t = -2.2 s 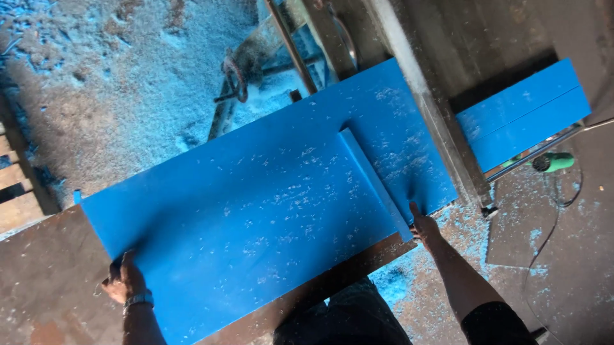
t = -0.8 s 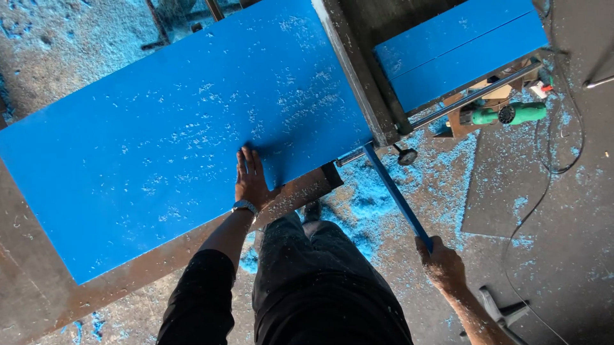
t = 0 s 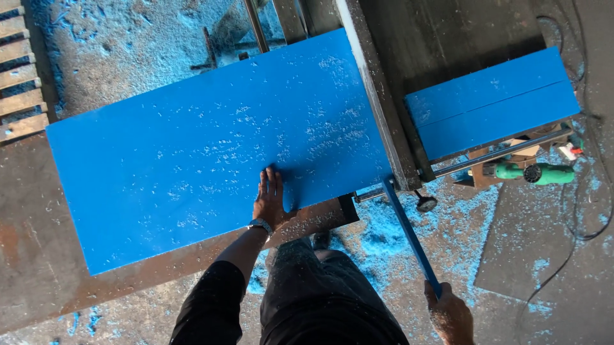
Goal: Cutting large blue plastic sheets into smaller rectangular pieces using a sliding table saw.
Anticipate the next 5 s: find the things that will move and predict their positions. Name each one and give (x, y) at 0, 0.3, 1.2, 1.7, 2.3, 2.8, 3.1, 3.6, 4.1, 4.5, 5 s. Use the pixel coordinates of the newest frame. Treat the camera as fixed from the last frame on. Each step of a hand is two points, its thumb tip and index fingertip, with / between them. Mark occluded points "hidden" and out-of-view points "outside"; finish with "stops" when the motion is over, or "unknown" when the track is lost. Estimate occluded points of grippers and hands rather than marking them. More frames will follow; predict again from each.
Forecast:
large blue plastic sheet: (219, 151) (216, 153) (214, 147) (210, 131) (204, 91) (191, 62) (191, 60) (176, 35) (173, 18) (150, 1) outside
blue push stick: (413, 240) (411, 240) (407, 232) (401, 214) (385, 178) (372, 140) (367, 127) (357, 96) (346, 80) (336, 52) (327, 5)
rusty metal sliding saw table: (43, 240) (35, 240) (30, 238) (34, 215) (40, 176) (16, 137) (5, 127) (4, 97) (7, 72) outside outside
left hand: (297, 210)/(277, 174) (296, 211)/(275, 174) (292, 205)/(271, 167) (288, 191)/(267, 151) (276, 157)/(255, 117) (264, 128)/(243, 85) (262, 122)/(239, 80) (254, 92)/(228, 50) (245, 80)/(221, 35) (240, 61)/(215, 16) (224, 31)/outside
right hand: (429, 287)/(439, 301) (425, 289)/(436, 299) (422, 279)/(432, 290) (415, 262)/(425, 275) (397, 225)/(408, 237) (384, 188)/(395, 202) (381, 177)/(393, 191) (370, 144)/(383, 157) (358, 131)/(369, 144) (350, 103)/(362, 115) (342, 59)/(358, 72)

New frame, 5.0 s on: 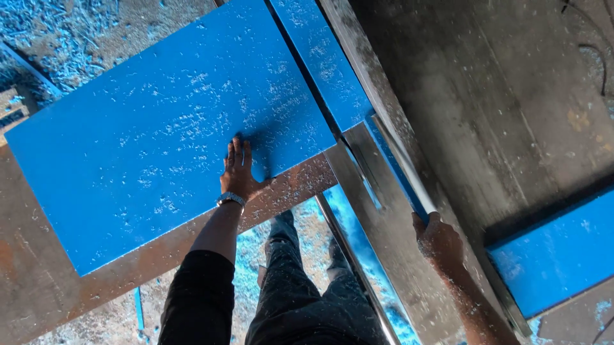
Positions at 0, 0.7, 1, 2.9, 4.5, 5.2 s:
large blue plastic sheet: (171, 134) (155, 115) (157, 118) (187, 82) (185, 116) (179, 126)
blue push stick: (397, 171) (239, 87) (234, 80) stops
blue plastic strip: (319, 56) (300, 15) (300, 12) (526, 199) (574, 170) (574, 170)
rusty metal sliding saw table: (31, 259) outside outside outside outside outside
left hand: (272, 182)/(246, 141) (259, 156)/(231, 125) (256, 159)/(232, 126) (218, 186)/(202, 169) (179, 152)/(157, 136) (163, 167)/(141, 146)
right hand: (414, 219)/(431, 228) (271, 141)/(285, 137) (296, 61)/(314, 23) (505, 186)/(542, 198) (281, 156)/(293, 133) (256, 80)/(302, 43)

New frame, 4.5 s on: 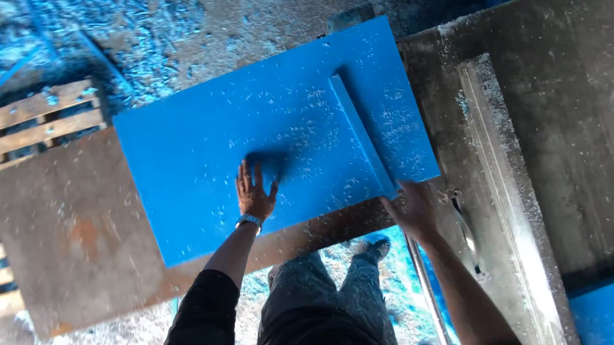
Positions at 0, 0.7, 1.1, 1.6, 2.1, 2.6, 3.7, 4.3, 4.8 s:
large blue plastic sheet: (278, 144) (272, 152) (271, 160) (282, 184) (319, 250) (337, 289) outside outside (368, 272)
rusty metal sliding saw table: (82, 235) (71, 203) (90, 205) (125, 244) (148, 324) outside outside outside outside
left hand: (277, 182)/(260, 164) (262, 196)/(245, 172) (260, 205)/(243, 181) (274, 232)/(258, 210) (318, 306)/(299, 285) outside/(322, 336) outside outside (276, 328)/(250, 323)
right hand: (386, 202)/(402, 183) (370, 125)/(417, 94) (345, 160)/(379, 133) (369, 213)/(384, 197) (413, 293)/(428, 275) (432, 344)/(446, 323) (517, 268)/(536, 257) outside (487, 314)/(473, 332)

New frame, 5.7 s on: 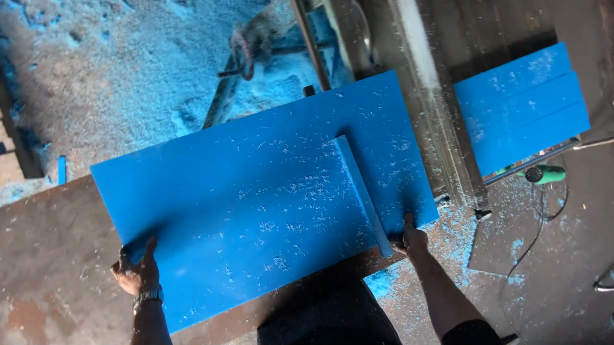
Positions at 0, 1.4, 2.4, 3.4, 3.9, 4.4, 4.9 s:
large blue plastic sheet: (273, 196) (296, 187) (267, 154) (263, 151) (262, 149) (260, 145) (255, 127)
blue push stick: (363, 196) (363, 196) (464, 245) (457, 238) (451, 238) (450, 234) (449, 216)
rusty metal sliding saw table: (58, 273) (58, 273) (58, 273) (89, 286) (81, 289) (77, 284) (73, 258)
left hand: (152, 239)/(130, 249) (180, 248)/(149, 261) (323, 220)/(308, 189) (315, 214)/(302, 183) (313, 214)/(301, 181) (312, 211)/(299, 177) (307, 195)/(294, 160)
right hand: (408, 217)/(401, 233) (403, 213)/(426, 216) (460, 282)/(466, 290) (453, 271)/(460, 282) (446, 272)/(454, 280) (446, 267)/(453, 275) (444, 254)/(451, 264)

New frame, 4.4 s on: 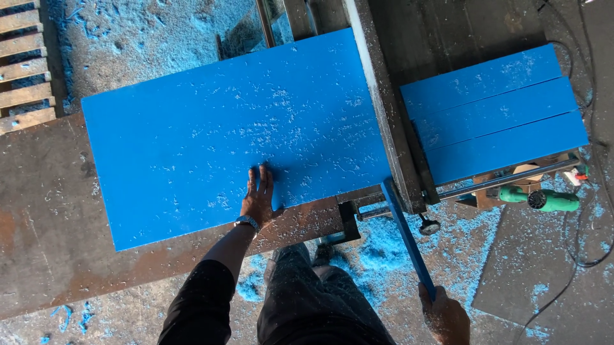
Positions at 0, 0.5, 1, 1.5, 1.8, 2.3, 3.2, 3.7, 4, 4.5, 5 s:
large blue plastic sheet: (235, 139) (232, 121) (227, 87) (223, 62) (223, 58) (217, 44) (205, 15) outside outside outside outside
blue push stick: (410, 241) (404, 221) (394, 189) (387, 164) (385, 154) (380, 136) (368, 109) (357, 72) (355, 40) (270, 12) outside
rusty metal sliding saw table: (50, 220) (53, 199) (65, 160) (69, 132) (65, 126) (53, 115) (49, 81) (50, 62) (46, 47) outside (240, 30)
left hand: (283, 210)/(269, 172) (280, 193)/(266, 156) (274, 165)/(259, 128) (269, 144)/(254, 108) (268, 138)/(253, 101) (266, 127)/(249, 89) (257, 101)/(237, 65) (251, 83)/(233, 43) (245, 74)/(228, 33) (234, 45)/(217, 13) (225, 23)/outside
right hand: (422, 290)/(433, 302) (416, 271)/(427, 286) (404, 238)/(418, 252) (398, 213)/(413, 227) (396, 203)/(410, 215) (394, 185)/(409, 198) (381, 157)/(395, 172) (369, 120)/(383, 136) (368, 90)/(385, 103) (284, 61)/(296, 78) outside

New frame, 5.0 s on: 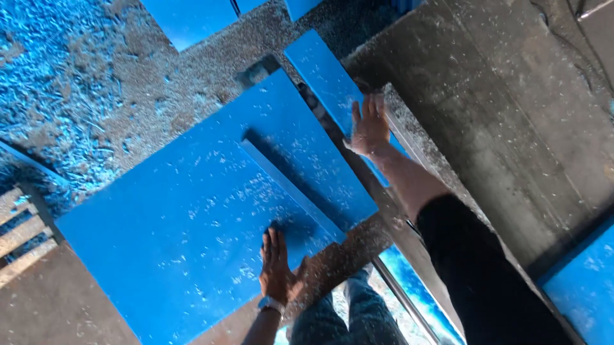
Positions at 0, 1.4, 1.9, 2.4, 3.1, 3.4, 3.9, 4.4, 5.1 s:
large blue plastic sheet: (219, 216) (293, 179) (293, 179) (293, 179) (210, 219) (201, 213) (206, 233) (236, 276) outside
blue push stick: (293, 191) (293, 191) (293, 191) (293, 191) (268, 193) (267, 236) stops
blue plastic strip: (345, 101) (570, 211) (571, 211) (562, 218) (542, 274) stops
rusty metal sliding saw table: (58, 311) (58, 311) (58, 311) (58, 311) (58, 311) outside outside outside outside
right hand: (351, 138)/(356, 101) (538, 194)/(565, 200) (527, 198)/(567, 212) (538, 207)/(571, 211) (300, 237)/(312, 212) (311, 254)/(319, 259) (296, 270)/(315, 286) (319, 316)/(326, 324) outside

